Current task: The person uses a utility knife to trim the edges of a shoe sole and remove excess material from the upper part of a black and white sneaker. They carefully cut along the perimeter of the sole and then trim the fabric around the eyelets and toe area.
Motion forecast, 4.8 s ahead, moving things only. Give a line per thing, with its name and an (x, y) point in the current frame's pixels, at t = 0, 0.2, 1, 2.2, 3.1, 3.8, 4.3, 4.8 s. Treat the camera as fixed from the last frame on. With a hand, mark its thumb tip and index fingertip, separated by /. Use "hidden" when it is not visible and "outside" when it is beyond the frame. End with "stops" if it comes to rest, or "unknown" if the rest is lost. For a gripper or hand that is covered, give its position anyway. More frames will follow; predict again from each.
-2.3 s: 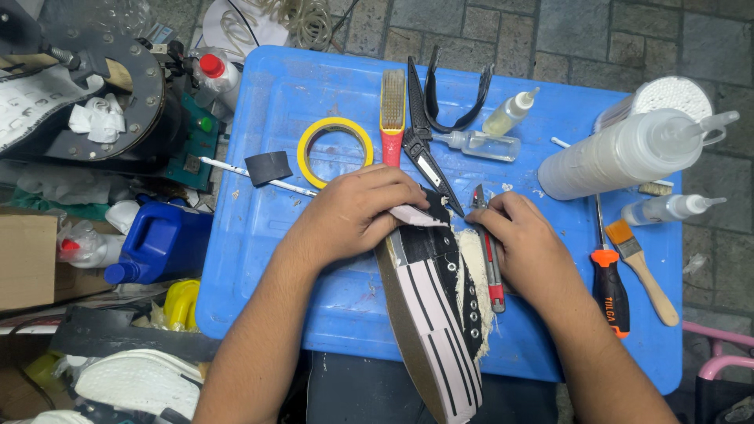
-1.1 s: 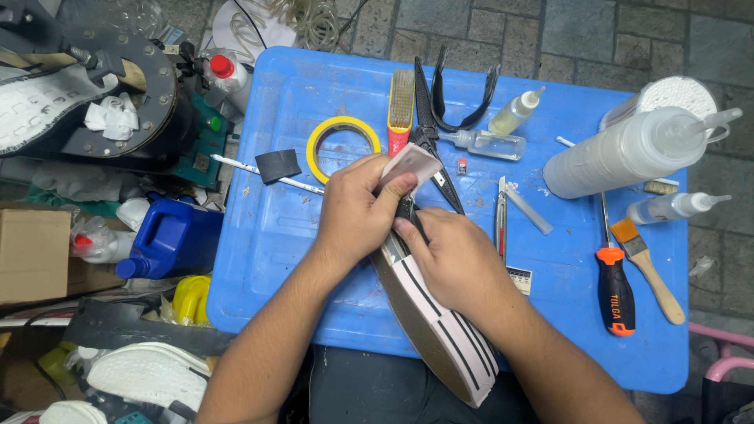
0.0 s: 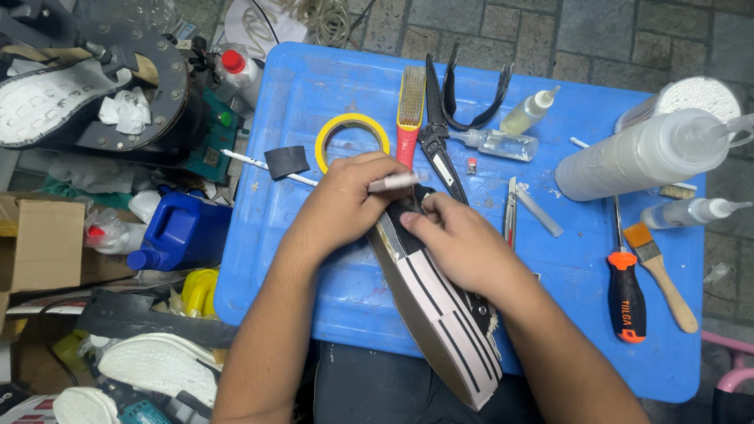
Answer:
black and white canvas sneaker: (436, 290) (431, 293) (420, 302) (428, 296) stops
gray and red utility knife: (510, 230) (510, 230) (510, 230) (512, 241) (545, 210) (493, 194) (494, 196) (510, 196)
left hand: (390, 192)/(408, 176) (401, 189)/(412, 176) (408, 159)/(413, 168) (420, 160)/(413, 157) (421, 154)/(416, 162) (419, 156)/(413, 169) stops
right hand: (410, 221)/(415, 221) (417, 204)/(410, 215) (400, 210)/(415, 232) (503, 243)/(525, 228) (527, 213)/(525, 189) (468, 206)/(463, 191) (464, 207)/(461, 192) (476, 206)/(473, 191)

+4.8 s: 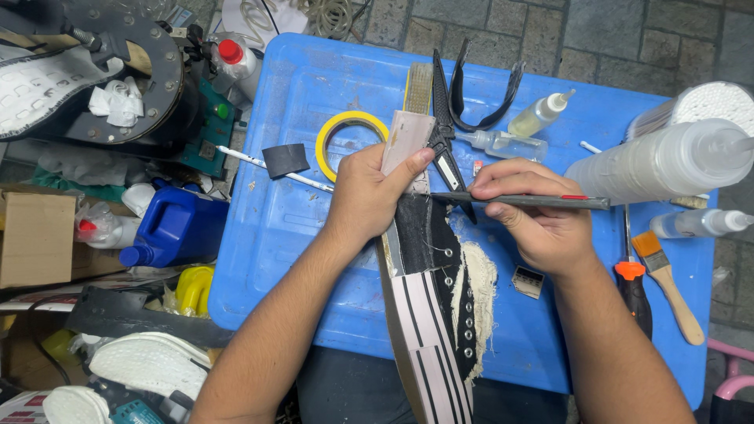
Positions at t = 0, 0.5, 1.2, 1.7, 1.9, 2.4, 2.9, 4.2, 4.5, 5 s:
gray and red utility knife: (521, 200) (567, 210) (521, 233) (528, 231) (528, 231) (528, 231) (528, 231) (528, 231) (528, 231) (519, 231)
left hand: (427, 156)/(417, 170) (429, 167)/(421, 157) (424, 193)/(432, 185) (419, 191)/(419, 178) (424, 193)/(423, 179) (428, 197)/(431, 184) (419, 192)/(428, 179) (423, 151)/(415, 154) (437, 161)/(429, 166) (428, 158)/(418, 174)
right hand: (484, 208)/(481, 193) (518, 207)/(516, 194) (533, 256)/(513, 228) (574, 330)/(566, 309) (559, 321)/(560, 296) (503, 317)/(520, 284) (418, 222)/(445, 211) (411, 233)/(438, 252) (435, 216)/(421, 220) (502, 228)/(535, 222)

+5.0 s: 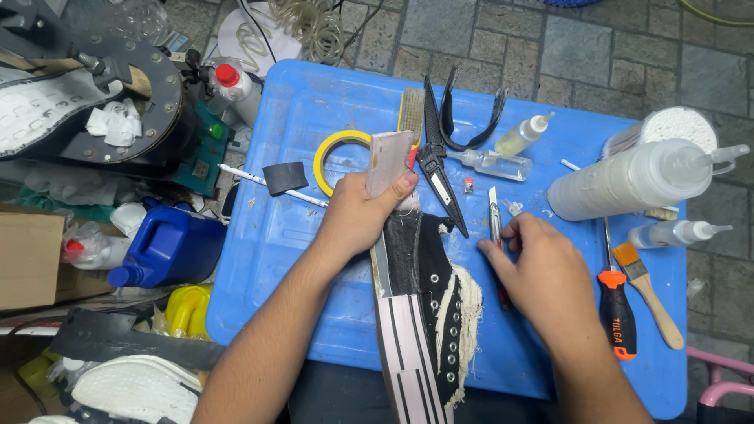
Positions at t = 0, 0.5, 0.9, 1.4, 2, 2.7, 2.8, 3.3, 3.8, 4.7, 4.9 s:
gray and red utility knife: (498, 247) (507, 227) (470, 217) (462, 215) (447, 212) (452, 213) (463, 213) (519, 238) (529, 255) stops
left hand: (411, 181)/(403, 195) (410, 180)/(397, 200) (408, 179)/(396, 199) (408, 181)/(399, 192) (407, 179)/(399, 190) (408, 180)/(399, 190) (408, 181)/(397, 195) (400, 223)/(409, 204) (407, 208)/(411, 199) (398, 180)/(395, 191) (397, 178)/(396, 191)
right hand: (483, 245)/(512, 238) (502, 234)/(505, 216) (462, 225)/(463, 207) (464, 225)/(468, 209) (444, 226)/(441, 204) (448, 226)/(454, 210) (455, 222)/(462, 208) (515, 243)/(520, 235) (418, 245)/(417, 256) (397, 239)/(405, 260) (398, 239)/(407, 260)

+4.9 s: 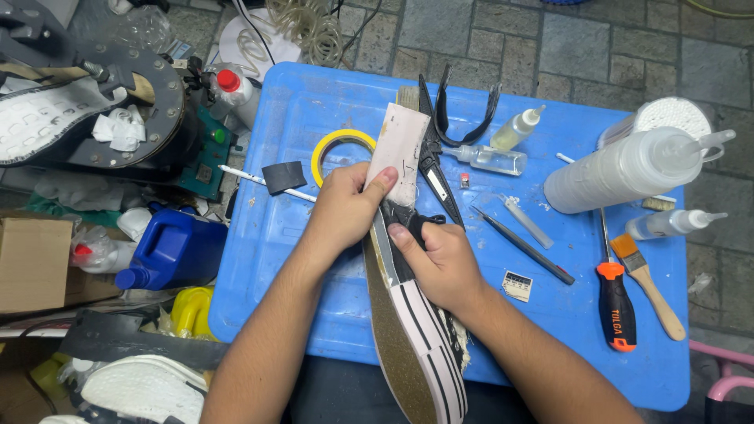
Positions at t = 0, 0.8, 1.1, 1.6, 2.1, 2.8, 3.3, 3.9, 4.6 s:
black and white canvas sneaker: (416, 306) (410, 309) (414, 308) (413, 303) (404, 311) (406, 309) (407, 310) (378, 312) (362, 295)
gray and red utility knife: (524, 246) (524, 246) (524, 246) (524, 246) (505, 231) (453, 204) (457, 209) (497, 224) (511, 246)
left hand: (394, 171)/(393, 184) (413, 179)/(408, 179) (422, 168)/(407, 171) (418, 183)/(402, 186) (404, 194)/(391, 207) (409, 194)/(388, 209) (409, 194)/(389, 211) (404, 193)/(409, 211) (428, 171)/(430, 212)
right hand: (396, 231)/(406, 252) (397, 218)/(403, 243) (398, 226)/(426, 250) (411, 223)/(419, 245) (497, 242)/(503, 220) (453, 222)/(445, 202) (458, 227)/(451, 208) (489, 229)/(494, 215) (476, 238)/(471, 208)

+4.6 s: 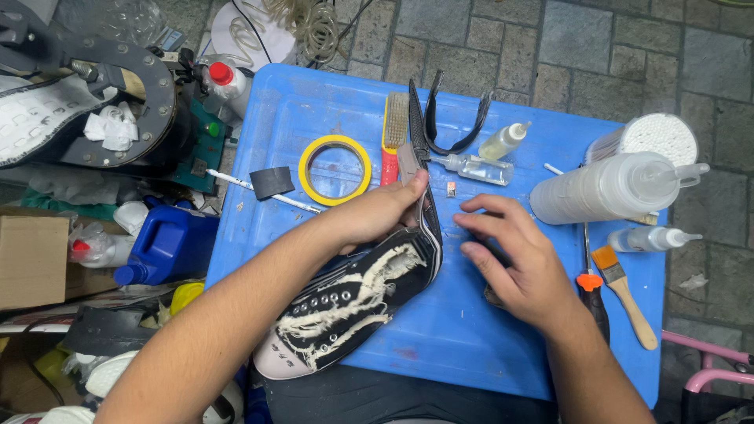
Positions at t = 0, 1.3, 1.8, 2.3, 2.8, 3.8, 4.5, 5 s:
black and white canvas sneaker: (351, 300) (335, 310) (329, 293) (327, 284) (333, 287) (327, 281) stops
curved black U-shaped strip: (451, 143) (451, 143) (451, 143) (452, 142) (473, 102) (460, 215) (398, 147) (325, 104)
left hand: (423, 173)/(425, 212) (375, 323)/(390, 314) (353, 235)/(363, 188) (402, 144)/(414, 130) (427, 95)/(439, 88) (438, 216)/(443, 200) (369, 147)/(379, 127) (323, 132)/(326, 109)
right hand: (466, 251)/(462, 221) (449, 286)/(441, 273) (425, 307)/(419, 291) (417, 323)/(416, 291) (422, 323)/(415, 288) (469, 257)/(472, 244) (463, 257)/(463, 244) (441, 296)/(423, 277)

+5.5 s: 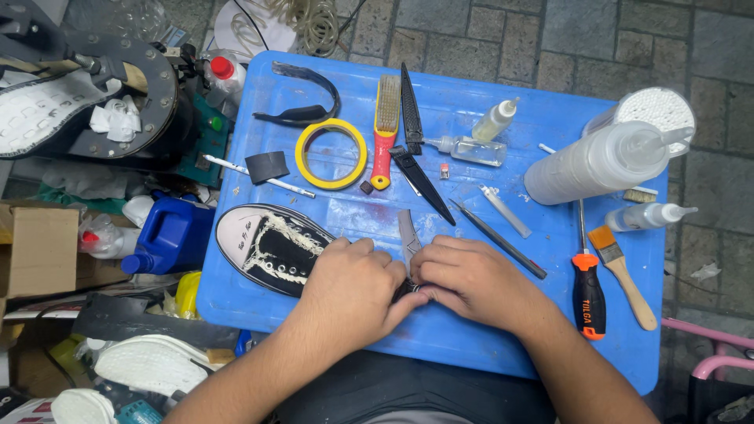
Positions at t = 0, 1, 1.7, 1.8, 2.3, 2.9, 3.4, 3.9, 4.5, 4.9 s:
black and white canvas sneaker: (318, 261) (322, 257) (321, 246) (321, 246) (321, 243) (318, 247) stops
gray and red utility knife: (500, 240) (500, 240) (507, 224) (510, 231) (528, 257) (469, 194) (419, 194) (417, 192) (417, 187) (424, 179)
left hand: (427, 304)/(391, 283) (410, 269)/(391, 279) (407, 250)/(403, 224) (405, 250)/(410, 230) (407, 247)/(410, 233) (400, 271)/(409, 251) (396, 273)/(402, 256) stops
right hand: (422, 303)/(423, 283) (422, 285)/(437, 252) (501, 240)/(509, 211) (508, 241)/(513, 206) (520, 274)/(516, 237) (467, 216)/(457, 167) (424, 214)/(411, 167) (419, 218)/(405, 171) (418, 213)/(405, 166) (423, 208)/(411, 160)

